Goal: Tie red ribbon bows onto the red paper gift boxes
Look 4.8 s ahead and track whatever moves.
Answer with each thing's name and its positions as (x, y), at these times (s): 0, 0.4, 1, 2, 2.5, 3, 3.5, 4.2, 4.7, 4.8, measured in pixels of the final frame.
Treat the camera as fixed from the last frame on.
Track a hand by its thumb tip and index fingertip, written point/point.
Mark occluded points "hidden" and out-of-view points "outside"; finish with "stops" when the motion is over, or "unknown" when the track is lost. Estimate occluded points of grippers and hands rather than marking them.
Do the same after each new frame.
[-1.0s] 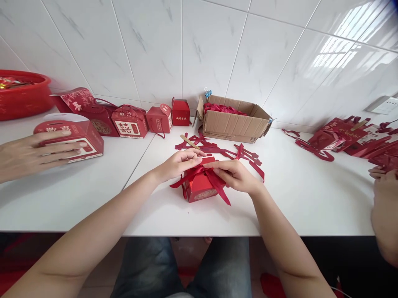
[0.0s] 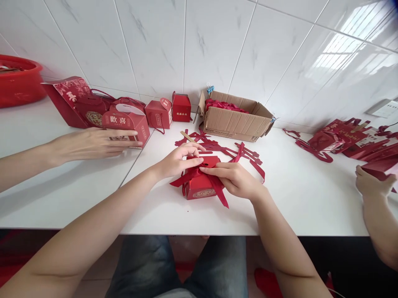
red gift box with round gold emblem: (201, 182) (201, 182) (201, 182) (201, 184) (202, 184) (202, 186) (202, 190) stops
left hand: (204, 159)/(196, 165) (203, 158)/(195, 164) (202, 160)/(191, 163) (201, 158)/(192, 167) (201, 158)/(190, 167) (203, 162)/(189, 169) (207, 165)/(189, 171) (202, 150)/(197, 169) stops
right hand: (220, 173)/(200, 169) (220, 175)/(201, 176) (217, 169)/(212, 163) (221, 172)/(216, 159) (220, 169)/(213, 164) (215, 173)/(219, 189) (216, 176)/(221, 191) (218, 172)/(207, 174) (224, 163)/(207, 171) (221, 166)/(206, 176)

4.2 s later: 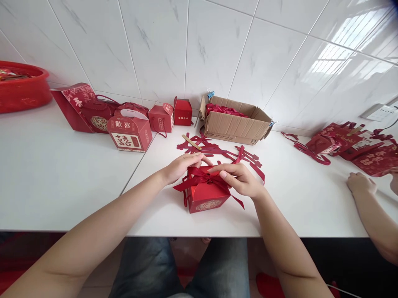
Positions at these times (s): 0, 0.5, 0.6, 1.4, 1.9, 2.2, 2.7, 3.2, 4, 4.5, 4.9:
red satin ribbon bow: (204, 177) (205, 178) (205, 178) (206, 177) (205, 179) (205, 179) (204, 180) (203, 179) (207, 175) (206, 168) (204, 170)
left hand: (205, 153)/(201, 171) (206, 153)/(202, 172) (206, 153)/(202, 171) (204, 162)/(202, 173) (207, 165)/(199, 174) (209, 168)/(197, 175) (209, 171)/(194, 175) (209, 170)/(192, 173) (196, 163)/(191, 170) (198, 154)/(195, 167) (194, 147)/(199, 157)
right hand: (221, 174)/(210, 177) (226, 166)/(210, 173) (224, 169)/(209, 178) (211, 182)/(211, 184) (210, 183)/(211, 186) (210, 183)/(212, 186) (209, 183)/(210, 188) (209, 183)/(211, 188) (224, 162)/(216, 162) (231, 178)/(215, 151) (220, 201)/(210, 153)

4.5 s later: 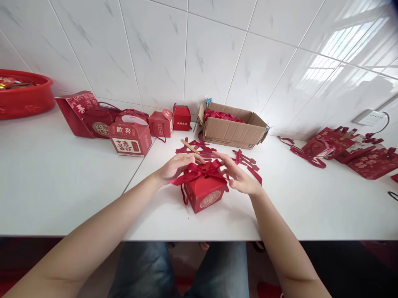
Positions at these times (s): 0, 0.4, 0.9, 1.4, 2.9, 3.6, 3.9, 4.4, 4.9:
red gift box with round gold emblem: (205, 190) (202, 191) (209, 166) (208, 165) (226, 151) (238, 149) (235, 151) (222, 150) (208, 164)
red satin ribbon bow: (203, 171) (202, 174) (209, 152) (208, 152) (210, 144) (223, 136) (218, 136) (206, 139) (202, 142)
left hand: (196, 158)/(193, 171) (192, 152)/(197, 162) (178, 141)/(194, 143) (200, 167)/(197, 145) (193, 152)/(197, 148) (196, 156)/(199, 153) (197, 156)/(199, 154) (205, 183)/(209, 179) (205, 183)/(214, 175)
right hand: (227, 181)/(212, 155) (218, 204)/(208, 157) (215, 178)/(216, 151) (213, 177)/(213, 155) (241, 148)/(231, 148) (241, 150)/(229, 154) (237, 152)/(226, 156) (237, 151)/(227, 148) (218, 170)/(219, 153)

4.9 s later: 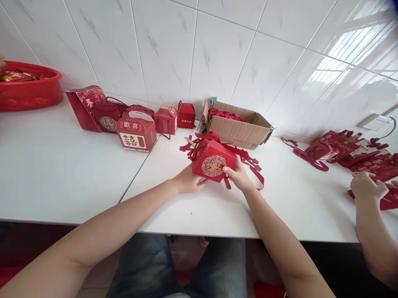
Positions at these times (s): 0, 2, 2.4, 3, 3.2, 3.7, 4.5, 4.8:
red gift box with round gold emblem: (213, 161) (210, 165) (246, 160) (279, 156) (278, 150) stops
red satin ribbon bow: (208, 139) (215, 144) (253, 146) (289, 149) (288, 144) stops
red gift box with cream double-happiness panel: (137, 132) (137, 132) (137, 132) (137, 132) (137, 132) (137, 132) (163, 131) (189, 158)
long red satin ribbon: (257, 174) (257, 174) (257, 174) (257, 174) (257, 174) (250, 173) (245, 163) (234, 174)
left hand: (209, 180)/(218, 172) (210, 183)/(216, 175) (211, 183)/(217, 174) (209, 184)/(213, 174) (209, 184)/(213, 175) (207, 175)/(209, 168) (169, 140)/(139, 111) (181, 162)/(184, 134)
right hand: (223, 167)/(223, 151) (215, 173)/(221, 148) unknown

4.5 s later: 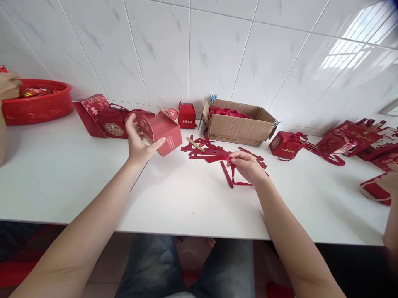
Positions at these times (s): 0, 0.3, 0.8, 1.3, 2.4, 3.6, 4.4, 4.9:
red gift box with cream double-happiness panel: (160, 133) (187, 158) (192, 161) (193, 163) (193, 163) (196, 168) (198, 170) (200, 172)
long red satin ribbon: (234, 162) (230, 175) (228, 180) (223, 166) (219, 165) (210, 166) (212, 168) (214, 170)
left hand: (167, 141)/(136, 115) (179, 163)/(182, 134) (182, 146)/(186, 147) (183, 146)/(190, 148) (185, 147)/(192, 142) (188, 151)/(195, 146) (190, 154)/(198, 150) (192, 156)/(200, 152)
right hand: (230, 160)/(228, 159) (227, 169)/(222, 164) (213, 181)/(215, 183) (217, 160)/(228, 162) (205, 155)/(209, 151) (198, 147)/(194, 151) (197, 146)/(202, 139) (198, 148)/(197, 139)

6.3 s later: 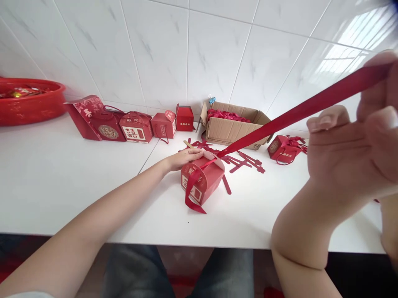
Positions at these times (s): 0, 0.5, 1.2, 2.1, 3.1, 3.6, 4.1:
red gift box with cream double-happiness panel: (203, 179) (206, 180) (206, 181) (206, 182) (186, 186) (181, 187) (183, 186)
long red satin ribbon: (239, 144) (248, 148) (239, 151) (226, 154) (211, 160) (203, 161) (204, 159)
left hand: (208, 154)/(212, 159) (182, 172)/(180, 171) (140, 161)/(142, 163) (80, 58)/(123, 94) (173, 47)/(168, 57) (155, 53)/(144, 51) (160, 60)/(152, 63)
right hand: (365, 120)/outside (342, 104)/(367, 78) (335, 100)/(342, 97) (277, 108)/(277, 114) (243, 86)/(252, 97) (241, 95)/(240, 86) (242, 80)/(255, 62)

